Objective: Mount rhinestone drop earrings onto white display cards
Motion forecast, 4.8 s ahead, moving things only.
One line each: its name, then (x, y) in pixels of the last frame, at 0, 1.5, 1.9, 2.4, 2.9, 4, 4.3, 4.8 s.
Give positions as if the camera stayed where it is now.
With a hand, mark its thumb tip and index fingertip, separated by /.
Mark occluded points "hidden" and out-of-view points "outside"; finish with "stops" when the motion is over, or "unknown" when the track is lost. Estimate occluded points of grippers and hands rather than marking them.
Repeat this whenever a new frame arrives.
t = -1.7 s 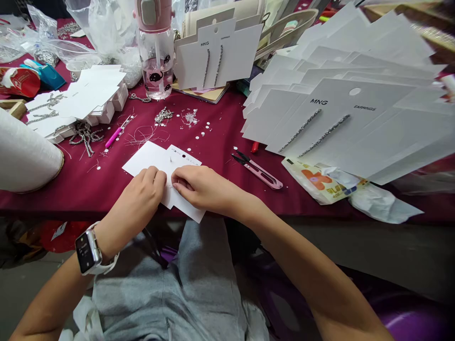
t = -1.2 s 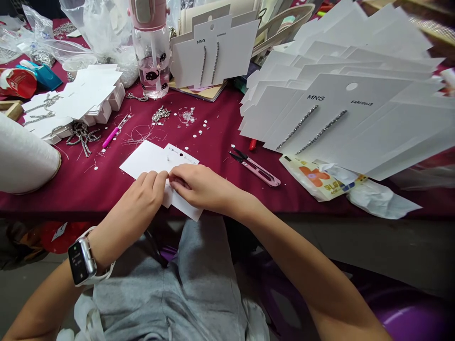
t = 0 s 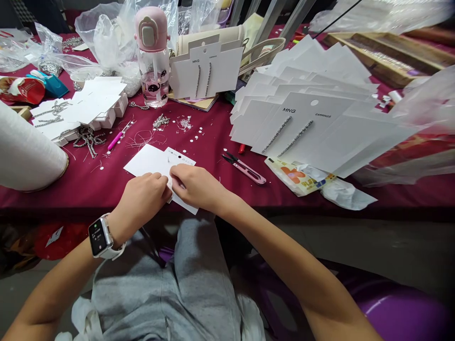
right hand: (175, 180)/(174, 184) (180, 179)/(174, 182) (183, 184)/(174, 188) (176, 180)/(173, 180) (178, 175)/(172, 177) (184, 188)/(178, 195) (186, 185)/(179, 194) (182, 183)/(175, 185)

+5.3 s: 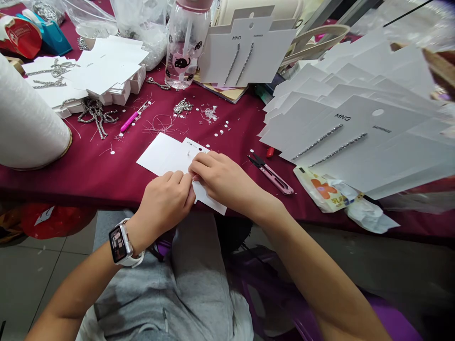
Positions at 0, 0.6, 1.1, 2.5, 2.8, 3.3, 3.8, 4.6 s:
white display card with rhinestone earrings: (184, 169) (184, 168) (184, 169) (184, 169) (184, 171) (187, 175) (181, 178) (58, 86)
left hand: (190, 186)/(184, 191) (190, 186)/(185, 189) (190, 186)/(185, 191) (180, 191)/(174, 198) (182, 196)/(172, 201) (181, 218)/(186, 200) (177, 207)/(187, 197) (59, 132)/(56, 146)
right hand: (202, 174)/(193, 178) (206, 183)/(194, 189) (212, 179)/(197, 187) (200, 175)/(198, 178) (202, 180)/(197, 175) unknown

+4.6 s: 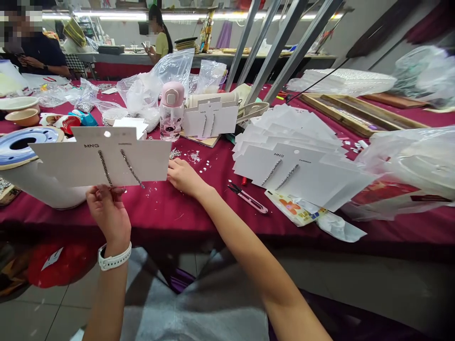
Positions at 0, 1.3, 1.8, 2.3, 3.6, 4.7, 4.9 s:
white display card with rhinestone earrings: (108, 159) (131, 155) (158, 183) (180, 232) (181, 234) (180, 241) (180, 240)
left hand: (105, 182)/(101, 190) (127, 182)/(120, 187) (143, 214)/(137, 215) (166, 254)/(162, 255) (195, 253)/(197, 247) (193, 260)/(204, 251) (194, 260)/(204, 250)
right hand: (166, 175)/(163, 175) (185, 156)/(182, 155) (225, 159)/(214, 158) (219, 229)/(214, 226) (223, 253)/(220, 247) (200, 247)/(192, 250) (201, 246)/(191, 250)

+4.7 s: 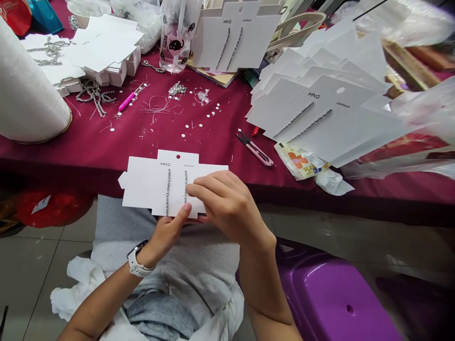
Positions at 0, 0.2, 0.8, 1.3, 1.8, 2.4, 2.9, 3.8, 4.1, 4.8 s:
left hand: (189, 204)/(198, 197) (190, 203)/(199, 196) (191, 203)/(201, 207) (188, 203)/(193, 208) (186, 200)/(201, 203) (184, 201)/(192, 195) (184, 200)/(196, 200) (181, 199)/(194, 195) (179, 199)/(189, 192) (179, 198)/(189, 190)
right hand: (201, 189)/(190, 193) (202, 188)/(189, 193) (198, 189)/(188, 193) (191, 196)/(185, 198) (198, 195)/(189, 192) (193, 197)/(188, 199) (200, 195)/(191, 188) (187, 187)/(181, 188) (182, 188)/(179, 187) (185, 192)/(181, 189)

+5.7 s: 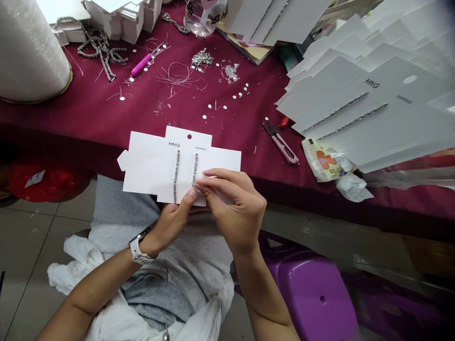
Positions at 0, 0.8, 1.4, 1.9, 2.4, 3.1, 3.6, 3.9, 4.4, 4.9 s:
left hand: (193, 189)/(203, 181) (195, 188)/(202, 180) (194, 187)/(203, 181) (193, 188)/(206, 186) (188, 207)/(194, 198) (185, 190)/(185, 181) (190, 189)/(190, 178) (190, 188)/(190, 178) (193, 189)/(196, 188) (190, 190)/(185, 183)
right hand: (205, 183)/(196, 182) (204, 183)/(201, 182) (203, 182)/(201, 182) (201, 182)/(198, 182) (202, 183)/(200, 182) (204, 181)/(202, 180) (204, 180)/(202, 180) (204, 180)/(202, 179) (193, 192)/(201, 188) (196, 186)/(200, 186)

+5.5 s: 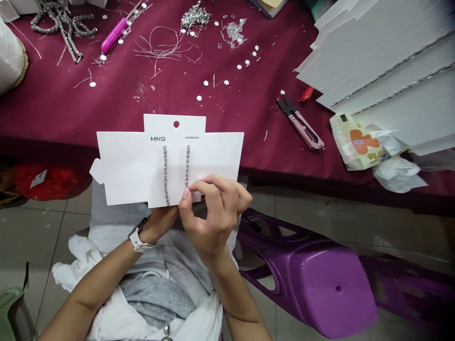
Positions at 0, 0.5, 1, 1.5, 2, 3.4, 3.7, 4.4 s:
white display card with rhinestone earrings: (173, 163) (173, 164) (174, 165) (174, 165) (174, 164) (169, 163) (168, 164) outside
right hand: (190, 190)/(191, 190) (190, 191)/(190, 191) (189, 190)/(189, 190) (189, 190)/(191, 189) (190, 188)/(190, 183) (190, 197)/(180, 197) (180, 196)/(174, 191) (230, 316)/(195, 282)

